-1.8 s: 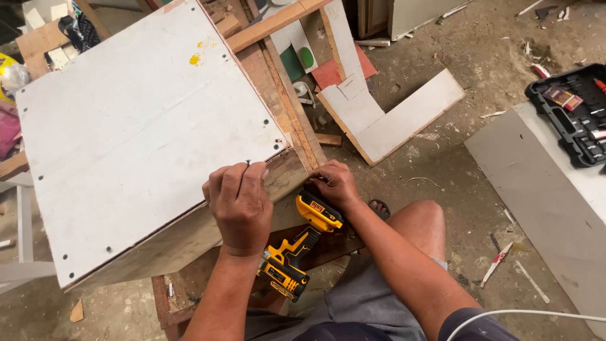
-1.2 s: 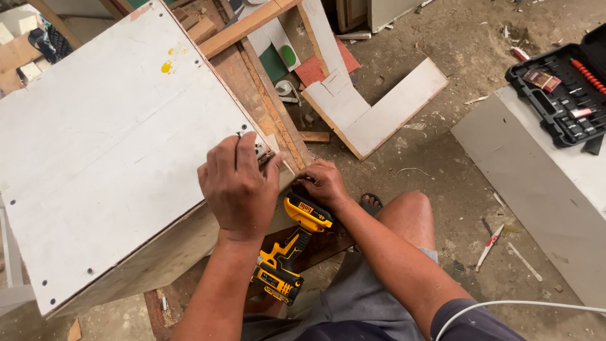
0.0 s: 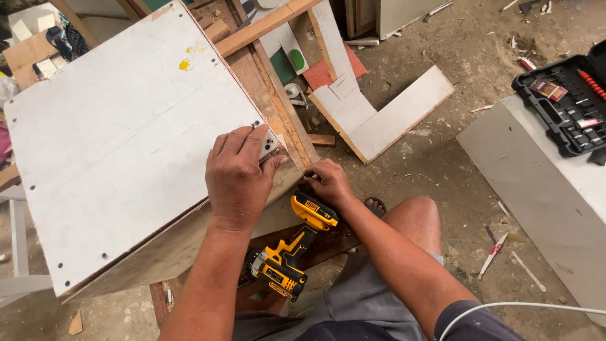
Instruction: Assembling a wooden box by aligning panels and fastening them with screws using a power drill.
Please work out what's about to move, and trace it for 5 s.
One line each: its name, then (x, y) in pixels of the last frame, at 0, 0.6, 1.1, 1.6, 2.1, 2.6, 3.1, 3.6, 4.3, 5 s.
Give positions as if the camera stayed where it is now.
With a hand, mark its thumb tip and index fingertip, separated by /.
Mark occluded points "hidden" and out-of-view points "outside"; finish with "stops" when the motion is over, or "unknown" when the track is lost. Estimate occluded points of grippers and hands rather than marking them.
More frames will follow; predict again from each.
yellow and black cordless drill: (294, 248) (294, 248) (291, 253) (323, 258) (351, 230) (316, 215) (311, 217) (328, 226) (373, 237) (375, 238)
thin brown plywood panel: (180, 241) (179, 236) (176, 237) (165, 244) (165, 244) (165, 244) (165, 244) (165, 244) (168, 247) (171, 252)
small black screw: (254, 127) (249, 124) (249, 125) (234, 128) (229, 135) (226, 141) (218, 135) (245, 143) (311, 149) (313, 158)
left hand: (285, 155)/(264, 130) (285, 146)/(263, 129) (284, 149)/(259, 125) (241, 145)/(244, 123) (231, 137)/(238, 129) (210, 134)/(212, 129) (216, 132)/(204, 119) (217, 148)/(193, 133) (249, 174)/(241, 177) (233, 185)/(222, 187)
right hand: (303, 178)/(305, 176) (293, 156)/(285, 152) (287, 249)/(272, 242) (319, 254)/(305, 234) (330, 245)/(324, 215) (288, 224)/(277, 201) (274, 225)/(267, 205) (303, 232)/(298, 202) (346, 241)/(374, 214) (346, 244)/(360, 215)

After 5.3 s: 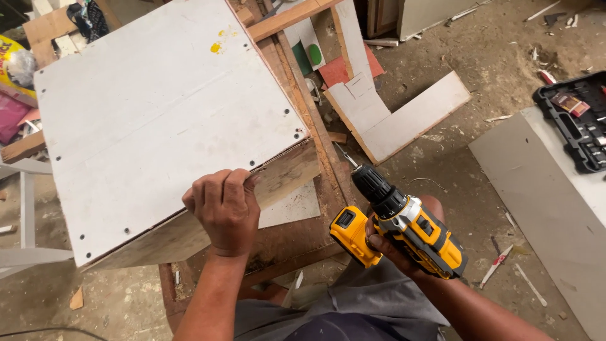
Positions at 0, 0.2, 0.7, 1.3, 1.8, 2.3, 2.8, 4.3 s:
yellow and black cordless drill: (402, 235) (406, 235) (391, 239) (394, 237) (403, 236) (406, 234) (402, 236) (370, 248)
small black screw: (340, 149) (347, 148) (346, 154) (353, 149) (367, 149) (370, 148) (366, 150) (325, 164)
left hand: (257, 172)/(247, 175) (259, 173)/(245, 177) (250, 168)/(246, 175) (255, 172)/(242, 179) (263, 176)/(259, 174) (262, 174)/(259, 173) (261, 173)/(257, 173) (250, 170)/(251, 171)
right hand: (377, 232)/(389, 204) (381, 232)/(389, 204) (367, 242)/(369, 214) (365, 232)/(363, 220) (374, 231)/(381, 195) (377, 230)/(387, 197) (374, 233)/(378, 209) (348, 250)/(351, 219)

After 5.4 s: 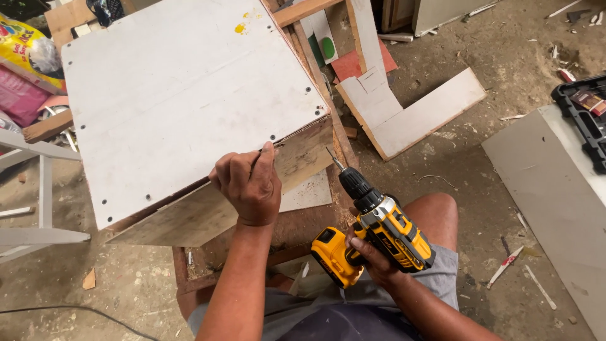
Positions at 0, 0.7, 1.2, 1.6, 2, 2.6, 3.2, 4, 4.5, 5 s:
yellow and black cordless drill: (375, 237) (371, 235) (365, 232) (359, 235) (362, 238) (345, 236) (356, 241) (361, 244) (352, 251) (385, 212)
small black screw: (329, 152) (325, 150) (317, 152) (308, 156) (312, 160) (291, 159) (309, 163) (334, 161) (302, 173) (359, 117)
left hand: (267, 149)/(273, 148) (264, 148)/(272, 149) (264, 145)/(272, 155) (260, 148)/(270, 152) (269, 147)/(263, 133) (266, 145)/(264, 135) (266, 146)/(263, 131) (263, 149)/(263, 126) (275, 149)/(256, 132) (280, 152)/(262, 135)
right hand: (353, 241)/(354, 210) (351, 240)/(352, 207) (345, 238)/(345, 211) (340, 243)/(337, 213) (343, 245)/(342, 232) (326, 245)/(325, 218) (338, 246)/(338, 224) (350, 238)/(345, 244) (339, 257)/(331, 229) (374, 213)/(364, 185)

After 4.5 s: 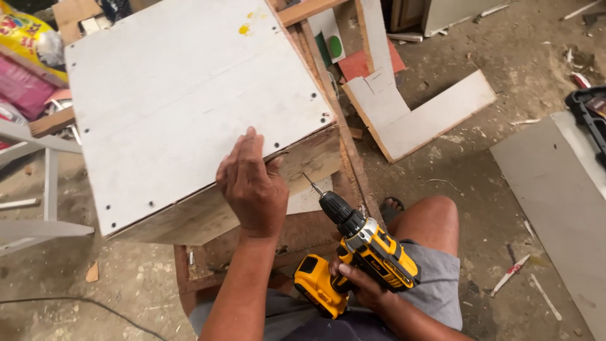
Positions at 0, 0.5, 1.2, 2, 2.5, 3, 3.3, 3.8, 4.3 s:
yellow and black cordless drill: (356, 260) (391, 222) (367, 151) (365, 150) (357, 157) (358, 158) (358, 161) (357, 161) (366, 157)
thin brown plywood panel: (220, 210) (216, 211) (218, 207) (243, 196) (238, 198) stops
small black screw: (307, 178) (367, 122) (338, 38) (314, 43) (303, 53) (306, 53) (309, 59) (309, 56) (317, 57)
left hand: (280, 155)/(261, 137) (285, 158)/(266, 140) (283, 155)/(255, 138) (184, 220)/(144, 229) (178, 223)/(144, 234) (179, 219)/(136, 233) (180, 219)/(130, 232) (194, 214)/(100, 236) (200, 207)/(104, 233)
right hand: (342, 266)/(334, 235) (380, 222)/(371, 192) (364, 142)/(346, 121) (353, 141)/(357, 120) (341, 146)/(356, 130) (340, 148)/(358, 128) (342, 153)/(359, 133) (343, 150)/(361, 131) (354, 146)/(366, 129)

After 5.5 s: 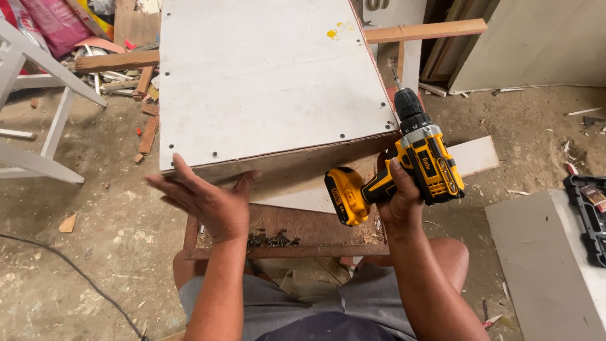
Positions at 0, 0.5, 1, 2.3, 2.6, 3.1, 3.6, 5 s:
thin brown plywood panel: (282, 173) (288, 171) (294, 170) (293, 170) (293, 171) (292, 173) (296, 168) (305, 166)
left hand: (264, 169)/(175, 157) (267, 164)/(294, 148) (286, 176)/(307, 146) (285, 155)/(313, 141) (284, 158)/(313, 144) (288, 159)/(311, 145) (286, 160)/(310, 147) (293, 154)/(312, 143)
right hand: (393, 159)/(408, 149) (396, 160)/(411, 144) (397, 159)/(411, 141) (397, 160)/(409, 146) (400, 157)/(409, 145) (389, 161)/(396, 150) (414, 159)/(406, 137) (392, 165)/(405, 138)

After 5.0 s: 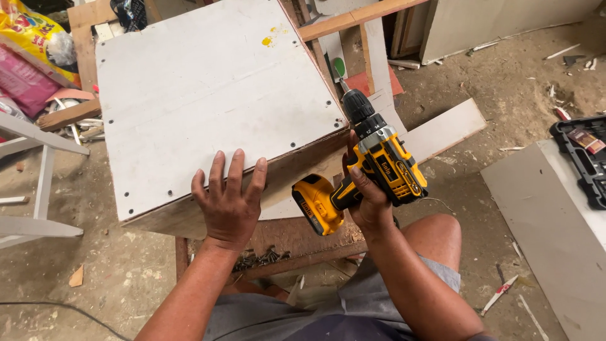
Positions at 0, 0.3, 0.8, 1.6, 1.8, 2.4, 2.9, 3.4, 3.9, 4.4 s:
yellow and black cordless drill: (365, 173) (361, 174) (365, 174) (380, 192) (377, 193) (373, 189) (367, 174) stops
thin brown plywood panel: (263, 186) (266, 181) (265, 185) (244, 205) (244, 207) (242, 207) (239, 199) stops
small black screw: (338, 74) (340, 74) (340, 76) (350, 95) (347, 96) (339, 92) (337, 75) (334, 76) (337, 75) (340, 77)
left hand: (252, 175)/(265, 162) (254, 175)/(269, 161) (255, 178)/(266, 164) (309, 174)/(303, 175) (308, 177)/(304, 178) (297, 169)/(300, 165) (300, 155)/(301, 150) stops
right hand: (349, 167)/(359, 136) (349, 170)/(357, 151) (351, 169)/(360, 137) (364, 188)/(373, 159) (360, 182)/(373, 157) (355, 177)/(369, 156) (351, 161)/(356, 147) (353, 159)/(359, 146) (355, 164)/(362, 134) (357, 169)/(364, 138)

